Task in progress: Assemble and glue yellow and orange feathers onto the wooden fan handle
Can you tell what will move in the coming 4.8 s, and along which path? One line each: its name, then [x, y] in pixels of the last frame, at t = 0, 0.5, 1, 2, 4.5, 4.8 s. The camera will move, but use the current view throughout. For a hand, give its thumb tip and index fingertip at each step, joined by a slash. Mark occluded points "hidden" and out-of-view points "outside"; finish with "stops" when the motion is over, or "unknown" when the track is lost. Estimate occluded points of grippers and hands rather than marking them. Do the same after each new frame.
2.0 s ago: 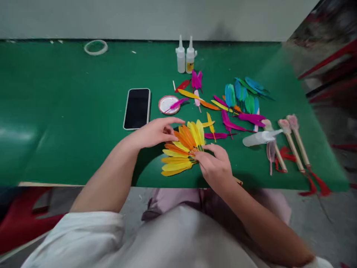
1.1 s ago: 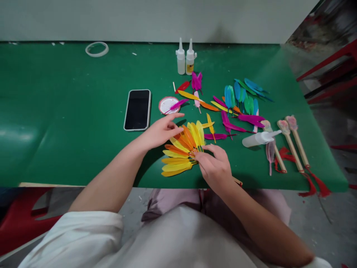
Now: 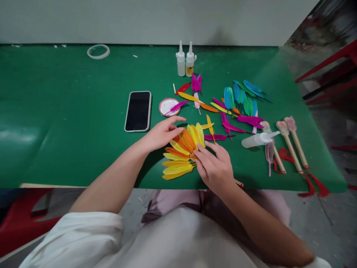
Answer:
yellow and orange feather fan with wooden handle: [187, 151] [188, 152] [188, 152] [192, 150] [234, 231] [236, 229]
left hand: [184, 130]/[187, 122] [190, 136]/[190, 121] [190, 135]/[191, 123] [192, 129]/[192, 115] unknown
right hand: [198, 160]/[194, 152] [192, 169]/[195, 152] [194, 169]/[198, 149] [218, 168]/[216, 163] [229, 252]/[230, 215] [232, 246]/[232, 206]

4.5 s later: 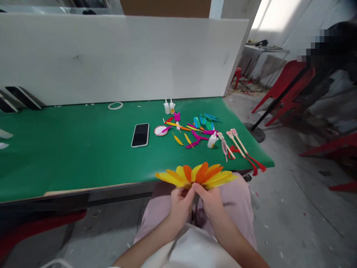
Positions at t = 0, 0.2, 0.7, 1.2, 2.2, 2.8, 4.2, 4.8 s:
yellow and orange feather fan with wooden handle: [195, 177] [197, 176] [200, 168] [196, 157] [196, 163] [177, 149] [173, 119] [151, 130]
orange feather: hidden hidden hidden hidden hidden hidden [209, 110] [186, 120]
right hand: [191, 183]/[195, 173] [193, 181]/[196, 170] [199, 172]/[202, 165] [206, 174]/[195, 175] [192, 176]/[194, 175] [176, 158]/[176, 163] [202, 118]/[202, 120] [186, 128]/[187, 128]

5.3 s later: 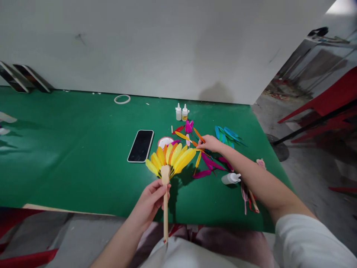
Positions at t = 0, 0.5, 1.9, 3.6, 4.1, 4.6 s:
yellow and orange feather fan with wooden handle: [167, 166] [209, 172] [193, 162] [191, 165] [191, 164] [191, 161]
orange feather: [199, 136] [219, 121] [237, 126] [174, 145] [179, 142] [208, 160]
orange feather: [196, 144] [209, 130] [222, 136] [227, 169] stops
left hand: [168, 185]/[168, 187] [206, 190]/[200, 190] [195, 167]/[191, 169] [171, 147]/[179, 145] [179, 154]/[180, 148] [191, 175]/[190, 167]
right hand: [197, 147]/[200, 147] [208, 130]/[211, 132] [222, 136]/[226, 138] unknown

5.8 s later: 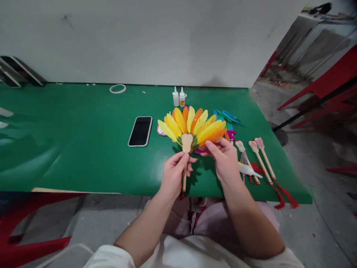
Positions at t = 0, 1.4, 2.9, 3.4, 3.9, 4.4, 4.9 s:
yellow and orange feather fan with wooden handle: [189, 135] [189, 140] [199, 134] [215, 137] [214, 138] [193, 137] [189, 139]
orange feather: [215, 138] [210, 144] [158, 145] [173, 148] [164, 152] [154, 169] [166, 171]
left hand: [189, 154]/[191, 155] [188, 158]/[179, 151] [171, 154]/[169, 153] [184, 161]/[183, 157] [182, 160]/[176, 157] [172, 154]/[172, 152] [182, 155]/[182, 158]
right hand: [207, 142]/[208, 143] [204, 152]/[205, 155] [200, 147]/[196, 150] [207, 156]/[217, 167] [205, 150]/[211, 166] [191, 151]/[194, 162] [186, 154]/[188, 158]

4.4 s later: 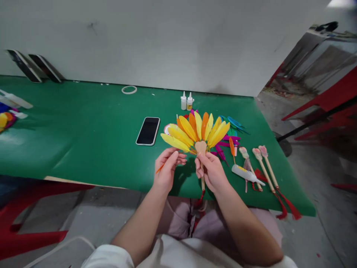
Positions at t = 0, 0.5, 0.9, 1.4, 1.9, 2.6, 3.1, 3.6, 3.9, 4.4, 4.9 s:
orange feather: [162, 166] [173, 169] [173, 169] [174, 169] [175, 169] [175, 169] [175, 169] [170, 163] [168, 161] [160, 160] [141, 149]
left hand: [180, 153]/[180, 152] [189, 155]/[188, 159] [189, 155]/[188, 159] [190, 155]/[190, 159] [191, 155]/[190, 158] [191, 155]/[191, 159] [192, 155]/[191, 158] [187, 150]/[187, 155] [183, 148]/[185, 152] [177, 144]/[177, 143] [155, 133]/[158, 126]

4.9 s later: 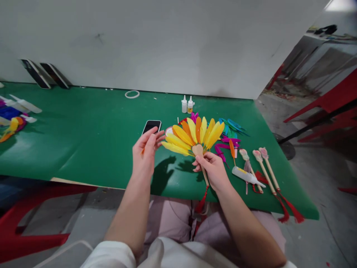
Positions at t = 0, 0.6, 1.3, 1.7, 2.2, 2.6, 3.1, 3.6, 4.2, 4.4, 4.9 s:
yellow and orange feather fan with wooden handle: [196, 142] [192, 146] [191, 147] stops
orange feather: [143, 150] [159, 139] [161, 137] [159, 133] [153, 141] [150, 136] [147, 138] [156, 141] [155, 142] [158, 141] [165, 135]
left hand: [157, 135]/[159, 128] [180, 140]/[179, 120] [180, 138]/[181, 123] [180, 141]/[183, 126] [174, 140]/[177, 128] [171, 131]/[175, 132] [170, 130]/[174, 132] [181, 142]/[180, 129] [184, 143]/[178, 120] [184, 143]/[179, 119] [182, 135]/[179, 115]
right hand: [196, 155]/[198, 160] [193, 160]/[196, 165] [193, 161]/[196, 166] [191, 164]/[195, 169] [192, 163]/[196, 168] [192, 164]/[196, 169] [193, 162]/[197, 167] [193, 161]/[197, 166] [195, 161]/[198, 167] [194, 161]/[197, 166] [192, 163]/[195, 167]

